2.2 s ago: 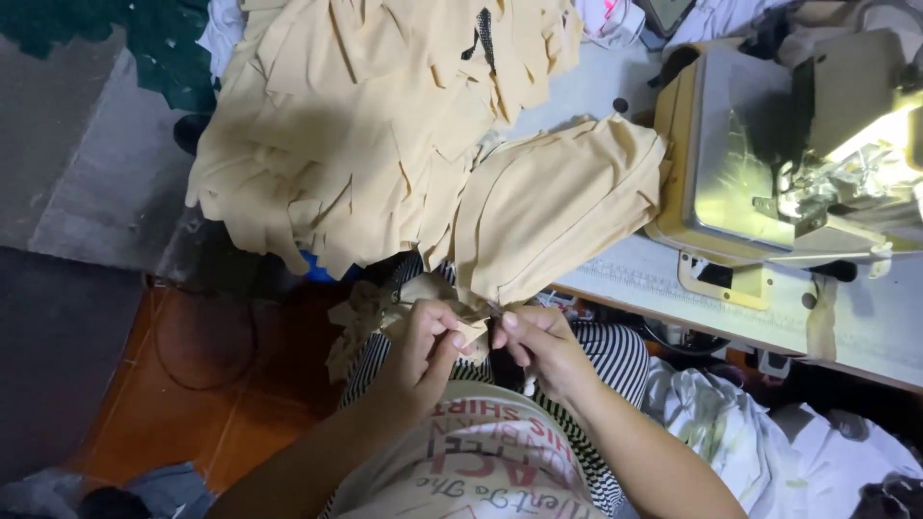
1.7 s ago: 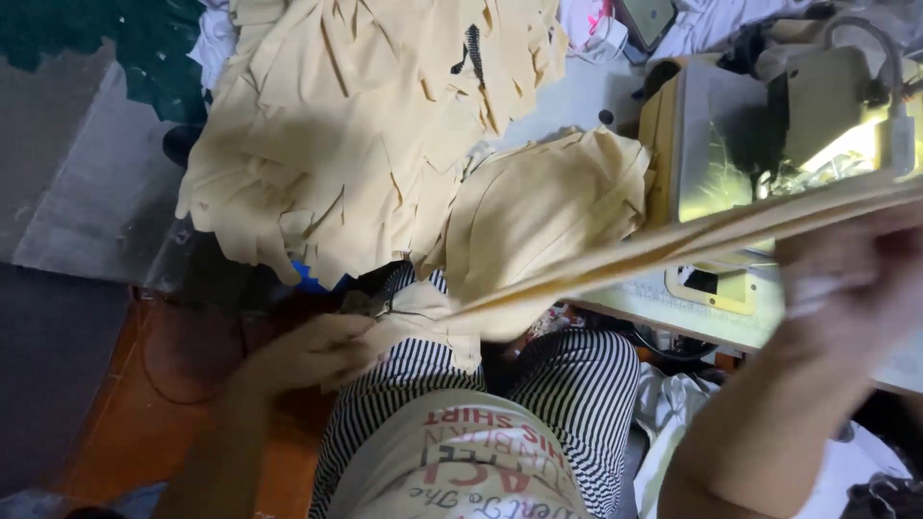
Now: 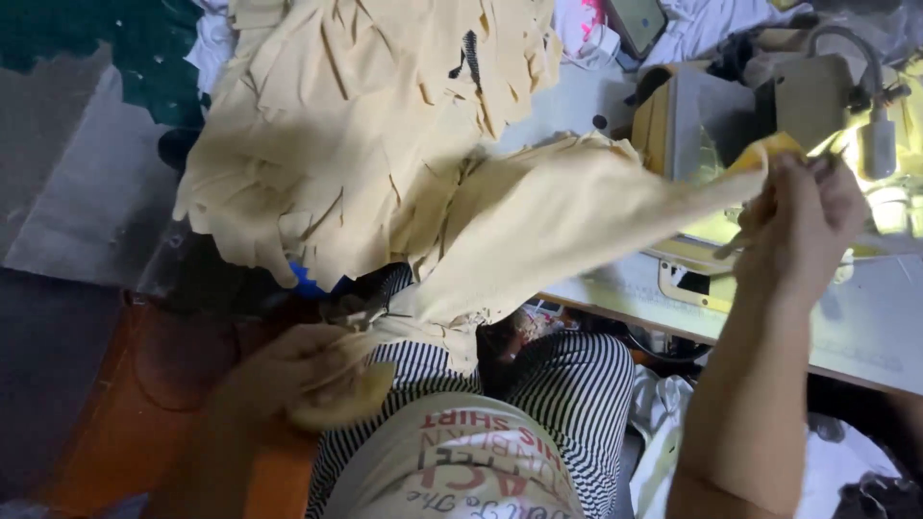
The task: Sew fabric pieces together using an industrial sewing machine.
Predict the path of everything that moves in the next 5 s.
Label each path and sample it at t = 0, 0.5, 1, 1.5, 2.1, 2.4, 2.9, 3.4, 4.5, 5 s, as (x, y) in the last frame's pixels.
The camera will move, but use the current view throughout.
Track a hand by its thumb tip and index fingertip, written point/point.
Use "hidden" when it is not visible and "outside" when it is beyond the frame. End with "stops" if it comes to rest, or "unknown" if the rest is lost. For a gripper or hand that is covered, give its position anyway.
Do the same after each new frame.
small thread snips: (786, 195) (724, 125) (485, 323) (815, 179) (590, 276) (482, 322) (472, 331) (768, 63) (503, 342) (799, 124)
beige fabric piece: (570, 228) (558, 185) (545, 217) hidden hidden hidden hidden hidden hidden hidden
beige fabric piece: (346, 382) (417, 318) (435, 339) (550, 280) (545, 225) (545, 225) (545, 225) hidden hidden hidden
beige fabric piece: hidden hidden hidden hidden (438, 349) (437, 354) (439, 360) (568, 223) (541, 223) hidden
beige fabric piece: hidden hidden hidden hidden hidden hidden hidden (352, 402) (449, 357) (563, 228)
left hand: (346, 362)/(342, 381) (424, 337)/(405, 356) (434, 358)/(425, 377) (360, 356)/(366, 356) (440, 349)/(418, 370) (436, 359)/(438, 371) (432, 366)/(439, 370) (339, 358)/(354, 361) (447, 364)/(451, 380) (295, 328)/(296, 325)
right hand: (770, 159)/(770, 196) (708, 114)/(699, 116) (485, 321)/(472, 345) (705, 217)/(755, 188) (592, 276)/(596, 277) (486, 324)/(473, 346) (487, 332)/(475, 344) (698, 79)/(706, 103) (475, 344)/(475, 332) (746, 118)/(752, 138)

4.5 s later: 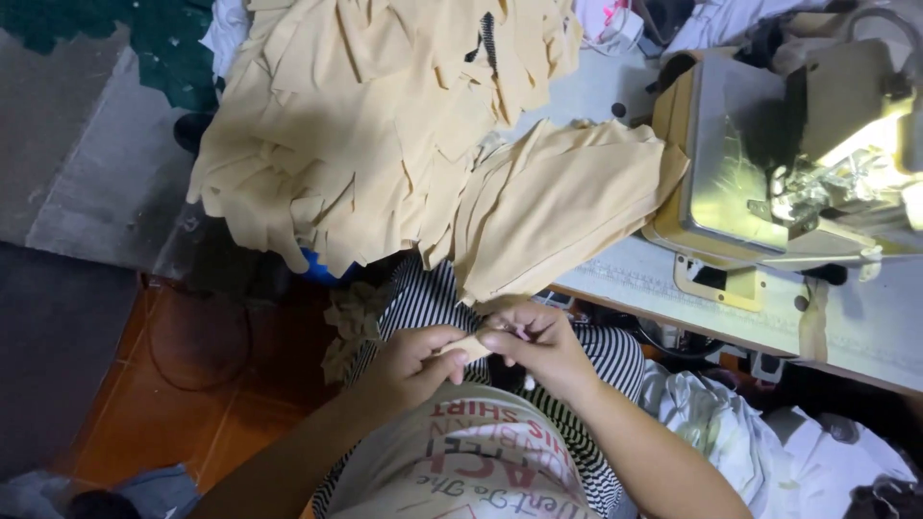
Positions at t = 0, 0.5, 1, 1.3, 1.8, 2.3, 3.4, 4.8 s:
small thread snips: (519, 336) (842, 119) (607, 267) (515, 325) (638, 218) (782, 93) (875, 203) (511, 335)
beige fabric piece: (464, 349) (586, 222) (572, 214) (572, 214) (572, 214) hidden hidden hidden
beige fabric piece: hidden (305, 322) (471, 332) (468, 342) (504, 358) (583, 174) hidden hidden
beige fabric piece: hidden hidden hidden hidden hidden (367, 307) (586, 270) (562, 213)
left hand: (463, 356)/(466, 372) (312, 314)/(313, 312) (466, 352)/(444, 377) (461, 368)/(448, 389) (459, 377)/(457, 388) (419, 310)/(422, 307) (387, 366)/(378, 386) (456, 369)/(459, 386)
right hand: (491, 337)/(491, 324) (784, 112)/(790, 133) (656, 254)/(631, 240) (519, 323)/(502, 344) (597, 321)/(593, 302) (750, 75)/(732, 93) (785, 211)/(778, 237) (503, 340)/(501, 347)

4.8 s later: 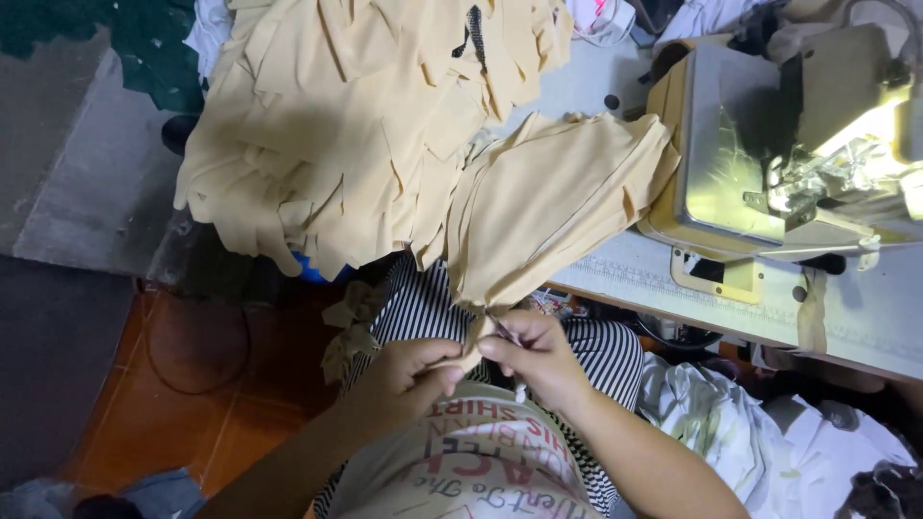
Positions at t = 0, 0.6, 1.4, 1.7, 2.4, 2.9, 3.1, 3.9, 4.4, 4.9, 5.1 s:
small thread snips: (506, 334) (761, 103) (496, 337) (506, 345) (810, 95) (573, 288) (508, 341) (844, 92) (639, 242) (514, 334) (526, 350)
beige fabric piece: (469, 350) (570, 178) (556, 209) (556, 209) hidden hidden hidden hidden hidden hidden hidden
beige fabric piece: hidden (410, 312) (450, 349) (456, 358) (585, 221) (557, 209) (557, 209) hidden hidden hidden hidden
beige fabric piece: hidden hidden hidden hidden (311, 330) (458, 338) (455, 347) (607, 221) (566, 205) stops
beige fabric piece: hidden hidden hidden hidden hidden hidden hidden (336, 344) (466, 337) (458, 345) (476, 356)
left hand: (451, 371)/(455, 388) (407, 327)/(416, 335) (451, 359)/(446, 387) (454, 367)/(451, 389) (319, 318)/(333, 323) (447, 360)/(429, 390) (441, 368)/(426, 395) (349, 332)/(351, 346) (458, 346)/(466, 358) (448, 352)/(460, 354) (463, 359)/(470, 374)
right hand: (498, 340)/(496, 347) (732, 92)/(731, 97) (505, 338)/(489, 353) (501, 329)/(488, 353) (805, 89)/(794, 127) (648, 259)/(661, 261) (510, 333)/(491, 352) (786, 106)/(799, 138) (641, 243)/(637, 260) (518, 331)/(503, 353) (500, 357)/(496, 337)

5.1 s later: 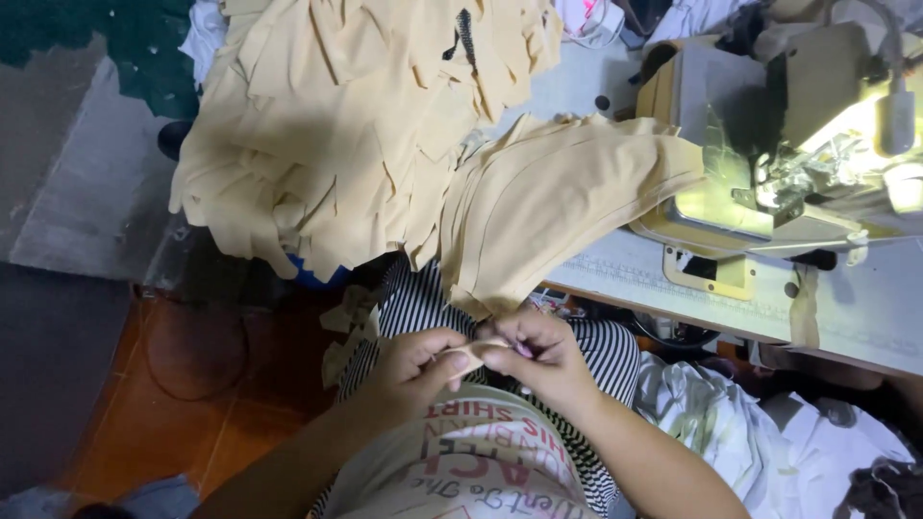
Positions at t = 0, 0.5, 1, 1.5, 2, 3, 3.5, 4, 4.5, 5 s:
small thread snips: (522, 347) (810, 119) (640, 232) (510, 319) (827, 98) (505, 323) (661, 260) (874, 173) (661, 260) (504, 324)
beige fabric piece: (473, 355) (569, 236) (566, 221) (566, 221) hidden hidden hidden hidden hidden hidden
beige fabric piece: hidden (326, 343) (456, 328) (462, 343) (603, 212) (560, 208) (560, 208) hidden hidden hidden
beige fabric piece: hidden hidden hidden hidden (340, 342) (447, 360) (425, 352) (594, 261) (574, 218) (574, 218)
left hand: (460, 357)/(467, 372) (339, 331)/(354, 341) (452, 344)/(444, 375) (452, 359)/(439, 385) (345, 341)/(339, 352) (444, 362)/(435, 382) (418, 341)/(426, 354) (336, 341)/(347, 341) (449, 332)/(463, 326) (446, 348)/(457, 344)
right hand: (496, 355)/(493, 335) (768, 111)/(784, 151) (605, 251)/(598, 264) (517, 319)/(500, 346) (803, 92)/(816, 125) (509, 321)/(492, 344) (591, 290)/(593, 259) (787, 176)/(788, 190) (722, 172)/(712, 173) (512, 322)/(497, 349)

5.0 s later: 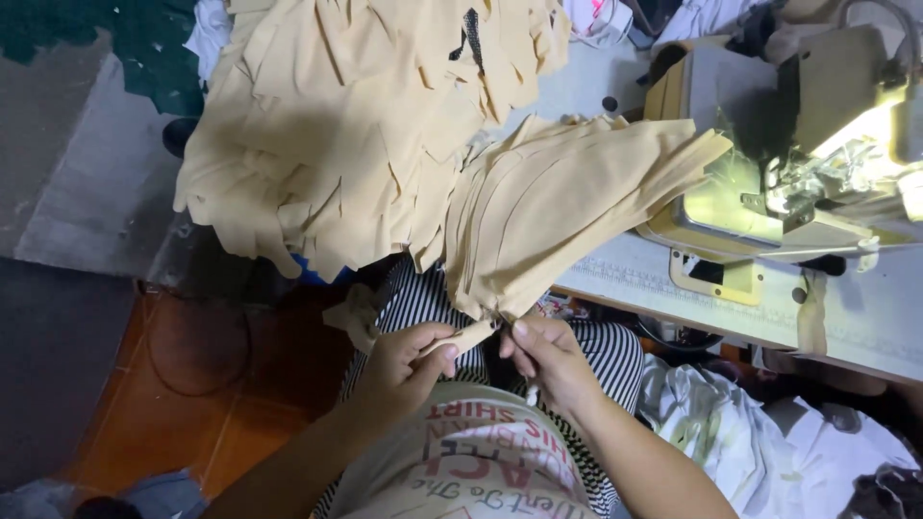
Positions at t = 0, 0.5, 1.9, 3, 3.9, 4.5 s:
small thread snips: (512, 327) (907, 206) (530, 318) (555, 328) hidden hidden
beige fabric piece: (461, 340) (589, 290) (590, 205) hidden hidden hidden
beige fabric piece: hidden hidden (486, 340) (578, 209) hidden hidden
beige fabric piece: hidden hidden hidden (455, 352) (634, 281) (585, 211)
left hand: (452, 351)/(464, 347) (388, 365)/(378, 381) (472, 350)/(473, 376) (451, 352)/(448, 381) (374, 348)/(385, 357) (437, 327)/(450, 316)
right hand: (520, 326)/(504, 352) (810, 226)/(801, 255) (530, 323)/(514, 343) (564, 311)/(571, 330) (858, 196)/(850, 254) (726, 150)/(731, 143)

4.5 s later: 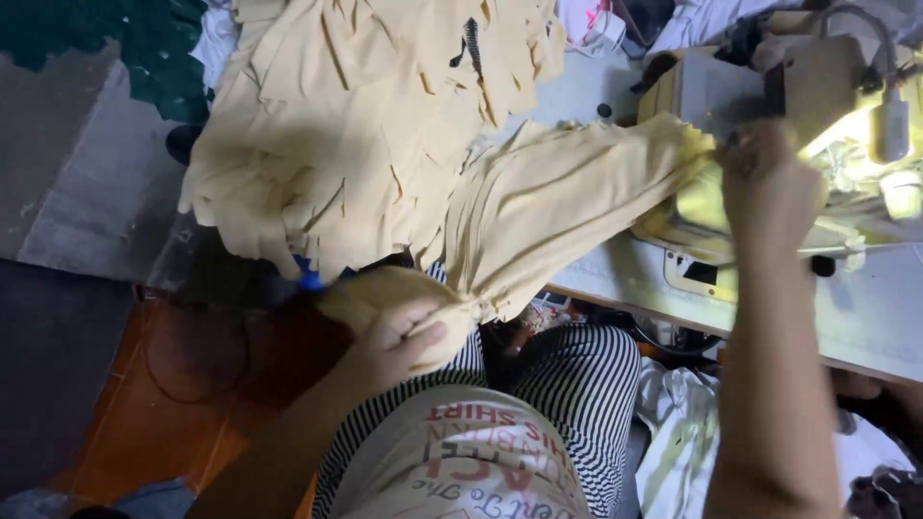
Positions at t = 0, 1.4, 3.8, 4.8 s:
small thread snips: hidden (538, 339) (811, 213) (510, 332)
beige fabric piece: (411, 310) (454, 340) hidden hidden
beige fabric piece: hidden hidden (592, 273) (576, 205)
left hand: (440, 327)/(453, 317) (419, 315)/(428, 328) (406, 380)/(412, 394) (463, 359)/(466, 358)
right hand: (719, 157)/(724, 150) (488, 342)/(496, 320) (720, 243)/(728, 240) (514, 320)/(491, 343)

